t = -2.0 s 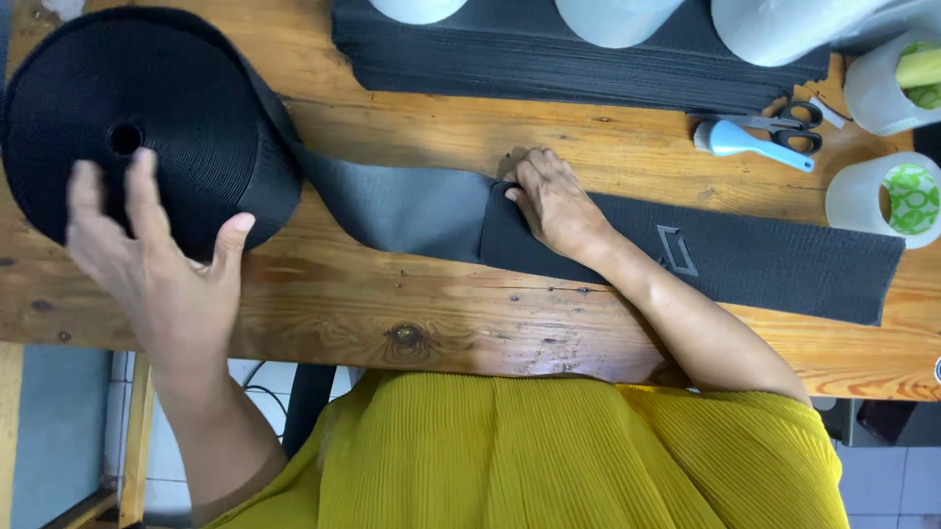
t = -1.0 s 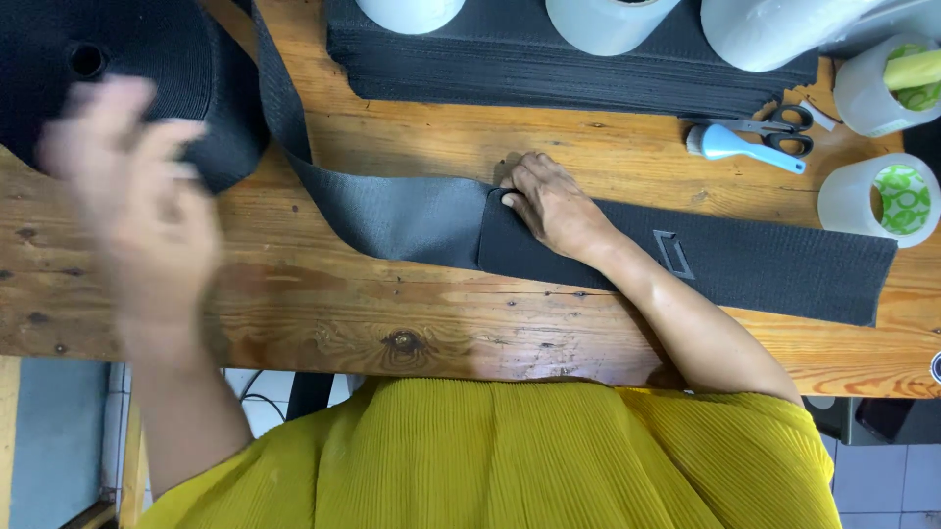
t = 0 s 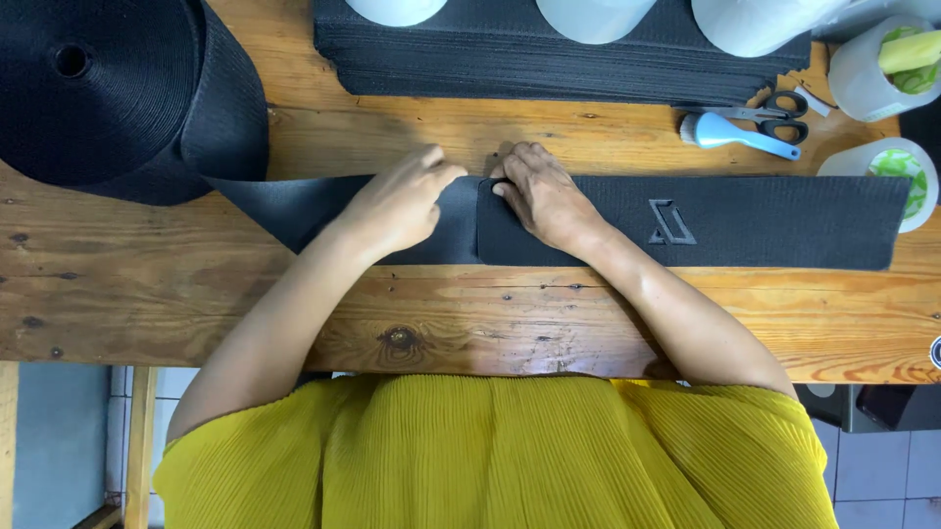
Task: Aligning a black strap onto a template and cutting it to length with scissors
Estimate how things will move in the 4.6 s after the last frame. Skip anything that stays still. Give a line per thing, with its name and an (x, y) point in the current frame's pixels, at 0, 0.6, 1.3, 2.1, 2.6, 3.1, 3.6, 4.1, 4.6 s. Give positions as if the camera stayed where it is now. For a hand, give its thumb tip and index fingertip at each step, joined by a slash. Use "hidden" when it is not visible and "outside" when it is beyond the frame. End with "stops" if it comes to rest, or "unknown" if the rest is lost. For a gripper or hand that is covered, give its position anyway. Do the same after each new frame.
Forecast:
black strap length: (360, 217) (357, 225) (367, 223) (395, 215) (384, 215) (381, 215) (379, 217) (374, 215) (370, 215)
black template strip with logo: (688, 222) (688, 216) (709, 208) (744, 197) (748, 203) (739, 208) (726, 215) (718, 214) (706, 213)
clear tape roll with green core: (882, 176) (882, 176) (882, 176) (882, 176) (918, 221) (932, 239) outside outside outside
left hand: (431, 205)/(459, 178) (484, 195)/(480, 187) (501, 187)/(491, 190) (535, 181)/(525, 182) (525, 184)/(516, 186) (524, 187)/(514, 191) (522, 189)/(513, 192) (511, 185)/(501, 189) (511, 185)/(502, 186)
right hand: (491, 187)/(502, 184) (488, 188)/(500, 190) (511, 183)/(522, 182) (552, 179)/(559, 152) (891, 239)/(939, 229) (879, 259)/(925, 250) (924, 276)/(932, 304) outside (881, 184)/(873, 190)

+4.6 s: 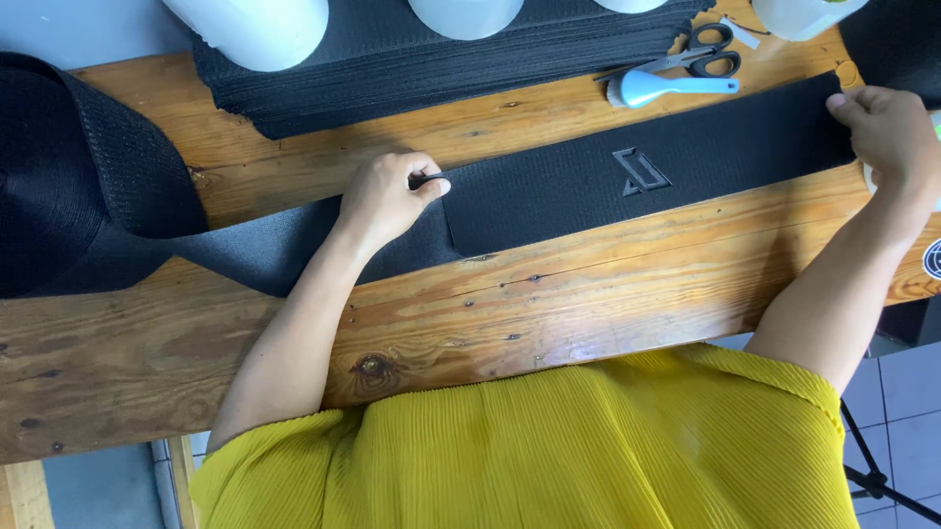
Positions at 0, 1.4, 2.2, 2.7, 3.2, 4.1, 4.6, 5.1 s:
black template strip with logo: (653, 168) (649, 169) (638, 174) stops
clear tape roll with green core: (873, 176) (873, 176) (873, 176) (873, 176) (873, 176) hidden hidden (888, 102)
right hand: (833, 96)/(829, 104) (832, 101)/(827, 105) (812, 115)/(835, 103) stops

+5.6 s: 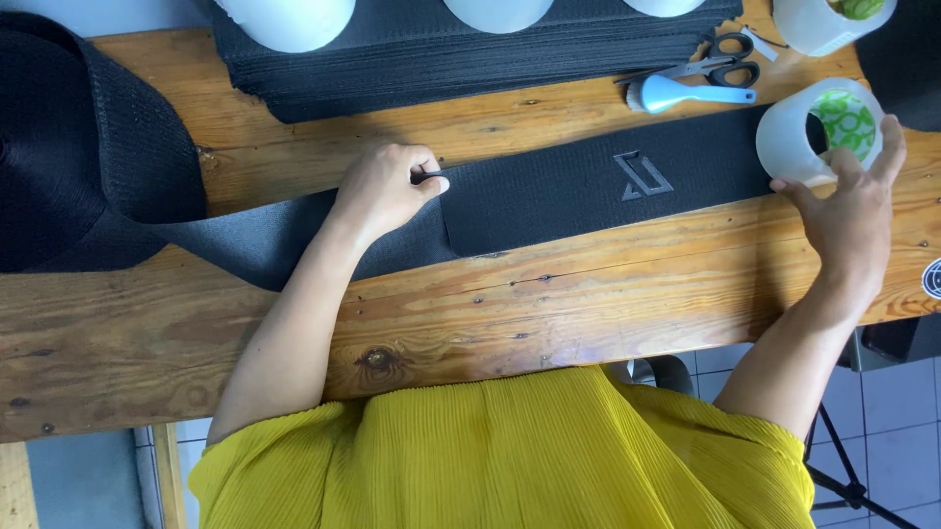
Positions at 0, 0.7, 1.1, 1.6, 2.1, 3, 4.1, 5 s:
black strap length: (309, 238) (303, 241) (301, 241) (296, 240) (297, 242) (343, 254) (309, 253) (309, 253)
left hand: (443, 185)/(436, 180) (433, 183)/(431, 184) (432, 184)/(432, 185) (434, 185)/(432, 185) (433, 188)/(432, 188) (440, 193)/(432, 193) (436, 195)/(425, 201) (436, 194)/(428, 200)
right hand: (772, 180)/(821, 168) (461, 206)/(454, 165) (451, 188)/(456, 167) (454, 232)/(454, 180) (462, 260)/(453, 179) stops

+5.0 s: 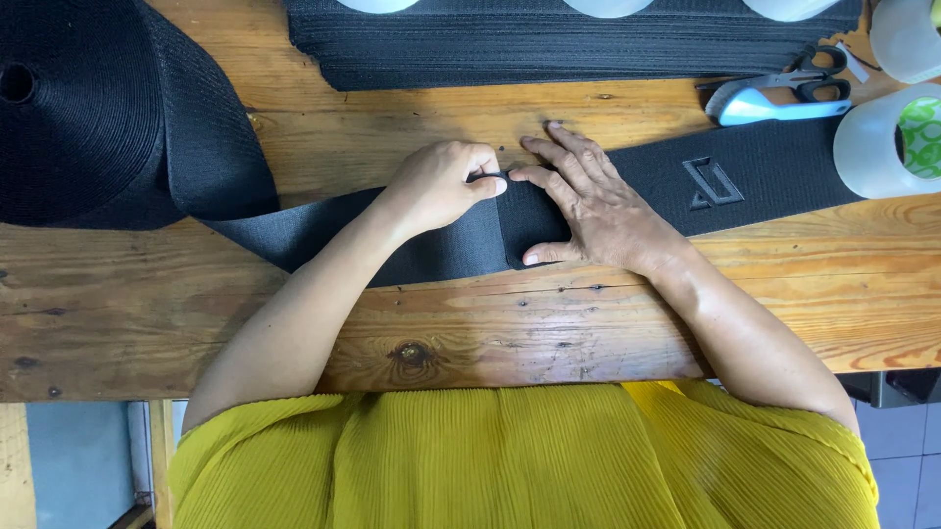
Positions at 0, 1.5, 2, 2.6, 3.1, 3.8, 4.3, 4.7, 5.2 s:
right hand: (519, 266)/(518, 173) (514, 256)/(518, 169) (516, 257)/(517, 169) (516, 259)/(515, 171) (517, 262)/(514, 171) (760, 110)/(750, 99) (846, 79)/(829, 46) (845, 79)/(824, 52) (822, 84)/(823, 55)

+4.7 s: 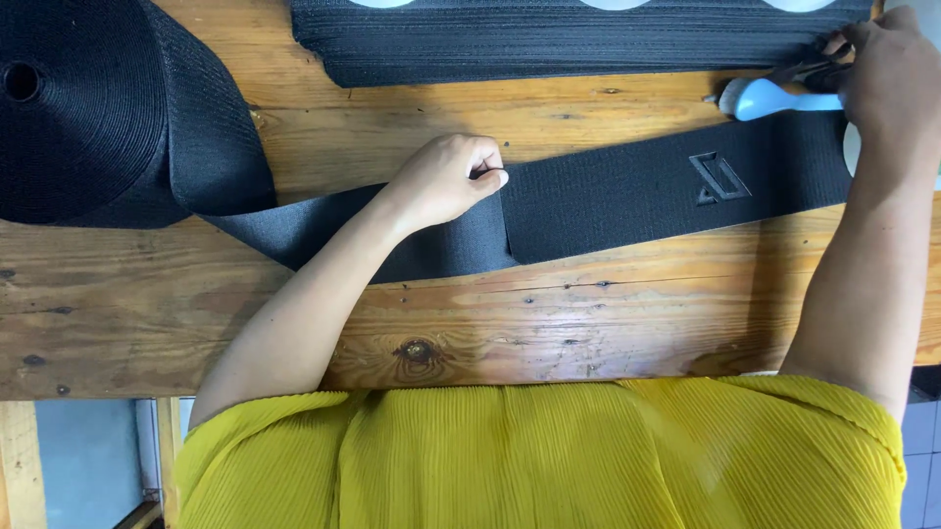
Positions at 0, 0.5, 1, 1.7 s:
black-handled scissors: (816, 65) (805, 69) (895, 126) (586, 309)
right hand: (857, 71)/(834, 44) (833, 77)/(834, 47) (882, 169)/(889, 141) (615, 348)/(595, 379)

